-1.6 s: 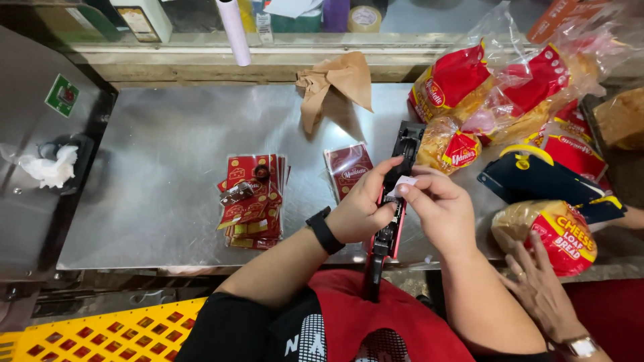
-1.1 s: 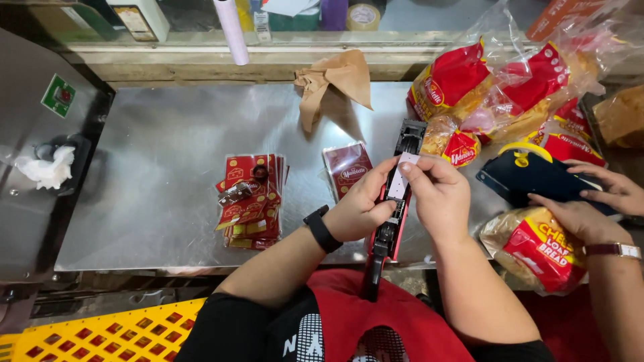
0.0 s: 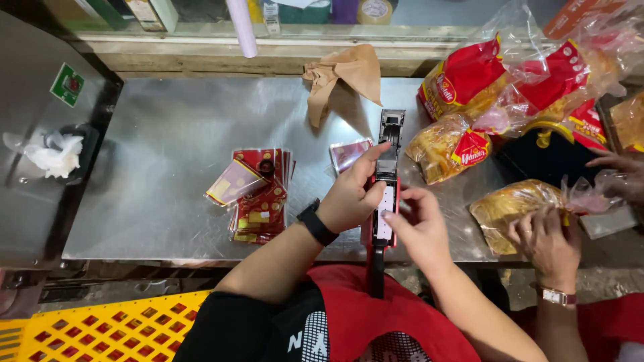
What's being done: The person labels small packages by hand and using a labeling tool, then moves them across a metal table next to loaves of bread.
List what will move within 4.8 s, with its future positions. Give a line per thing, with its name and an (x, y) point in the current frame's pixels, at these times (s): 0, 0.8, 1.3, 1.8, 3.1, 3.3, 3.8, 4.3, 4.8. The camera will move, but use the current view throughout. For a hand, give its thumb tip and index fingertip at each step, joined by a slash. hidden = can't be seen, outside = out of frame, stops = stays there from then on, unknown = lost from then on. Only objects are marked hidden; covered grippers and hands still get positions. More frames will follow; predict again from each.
red and black label gun: (382, 209) (374, 205) (371, 206) (388, 213) (409, 256) (434, 253) (434, 251) (424, 246) (420, 254)
left hand: (381, 186)/(386, 145) (378, 212)/(380, 146) (373, 220)/(359, 148) (385, 225)/(391, 163) (359, 241)/(352, 230) stops
right hand: (391, 215)/(403, 196) (374, 227)/(387, 191) (555, 217)/(554, 217) (551, 226)/(500, 210) (411, 285)/(414, 253) (433, 290)/(431, 270) (458, 289)/(430, 288) (443, 282)/(420, 281) (421, 295)/(423, 278)

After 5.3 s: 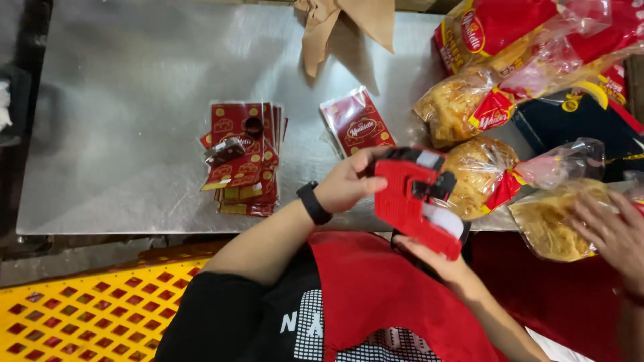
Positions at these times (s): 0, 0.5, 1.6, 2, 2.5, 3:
red and black label gun: (415, 204) (421, 210) (430, 195) (431, 200) (438, 175) (422, 182)
left hand: (383, 182)/(394, 152) (400, 199)/(405, 168) (410, 183)/(410, 163) (412, 198)/(406, 180) (393, 165)/(410, 157) (408, 148)/(411, 133)
right hand: (624, 213)/(607, 197) (578, 222)/(584, 223) (414, 240)/(397, 225) (415, 239)/(400, 219) (452, 227)/(431, 237) (445, 243)/(428, 252)

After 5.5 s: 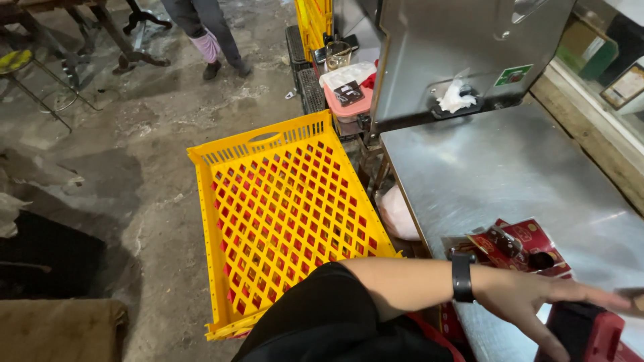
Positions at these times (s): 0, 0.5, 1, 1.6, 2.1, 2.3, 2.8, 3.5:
red and black label gun: (589, 337) hidden hidden outside outside outside outside outside
left hand: (557, 351)/(615, 305) (558, 361)/(623, 308) (552, 333)/(587, 286) (561, 309)/(593, 277) outside outside outside outside/(608, 355)

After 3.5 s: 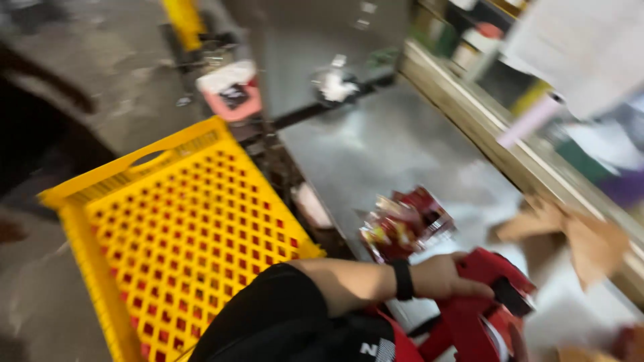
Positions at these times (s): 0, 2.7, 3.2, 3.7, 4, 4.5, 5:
red and black label gun: (488, 307) (473, 276) (474, 274) (515, 326) outside outside (486, 335)
left hand: (486, 295)/(484, 275) (448, 302)/(460, 283) (455, 296)/(468, 273) (473, 299)/(487, 279) (467, 318)/(481, 304) (501, 321)/(513, 315) (463, 298)/(475, 290)

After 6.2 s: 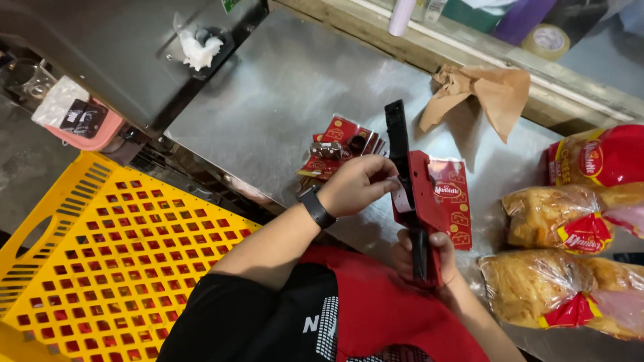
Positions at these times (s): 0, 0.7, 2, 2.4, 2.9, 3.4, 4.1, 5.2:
red and black label gun: (421, 201) (411, 210) (392, 205) (397, 203) (402, 203) (403, 194) stops
left hand: (395, 184)/(394, 173) (396, 211)/(409, 201) (364, 214)/(380, 206) (384, 217)/(375, 177) (389, 211)/(390, 199) (383, 193)/(387, 169) (382, 172)/(388, 158) (382, 170)/(374, 160)
right hand: (435, 238)/(412, 248) (427, 237)/(405, 248) (409, 225)/(390, 238) (417, 226)/(399, 241) (419, 227)/(396, 239) (423, 224)/(392, 202) (425, 231)/(394, 208) (425, 236)/(403, 249)

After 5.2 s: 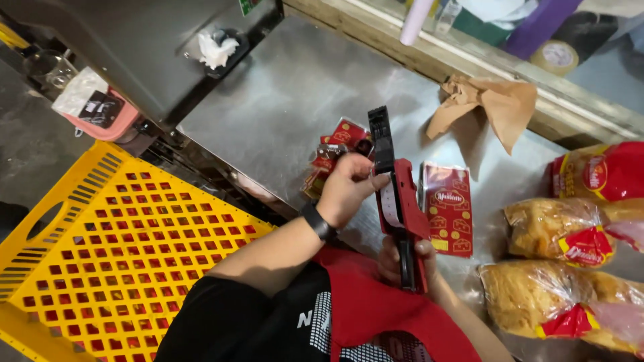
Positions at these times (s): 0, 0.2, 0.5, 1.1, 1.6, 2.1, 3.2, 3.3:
red and black label gun: (401, 206) (397, 205) (398, 208) (401, 208) (402, 211) (435, 217) (514, 310) (512, 305)
left hand: (383, 179)/(376, 169) (382, 181)/(381, 163) (388, 193)/(390, 164) (398, 200)/(392, 157) (394, 201)/(394, 171) (407, 204)/(411, 156) (440, 260)/(440, 247) (441, 259)/(440, 246)
right hand: (422, 247)/(399, 258) (417, 249)/(396, 260) (420, 249)/(399, 261) (424, 248)/(400, 253) (428, 253)/(407, 268) (436, 270)/(406, 252) (495, 347)/(504, 337) (491, 341)/(503, 323)

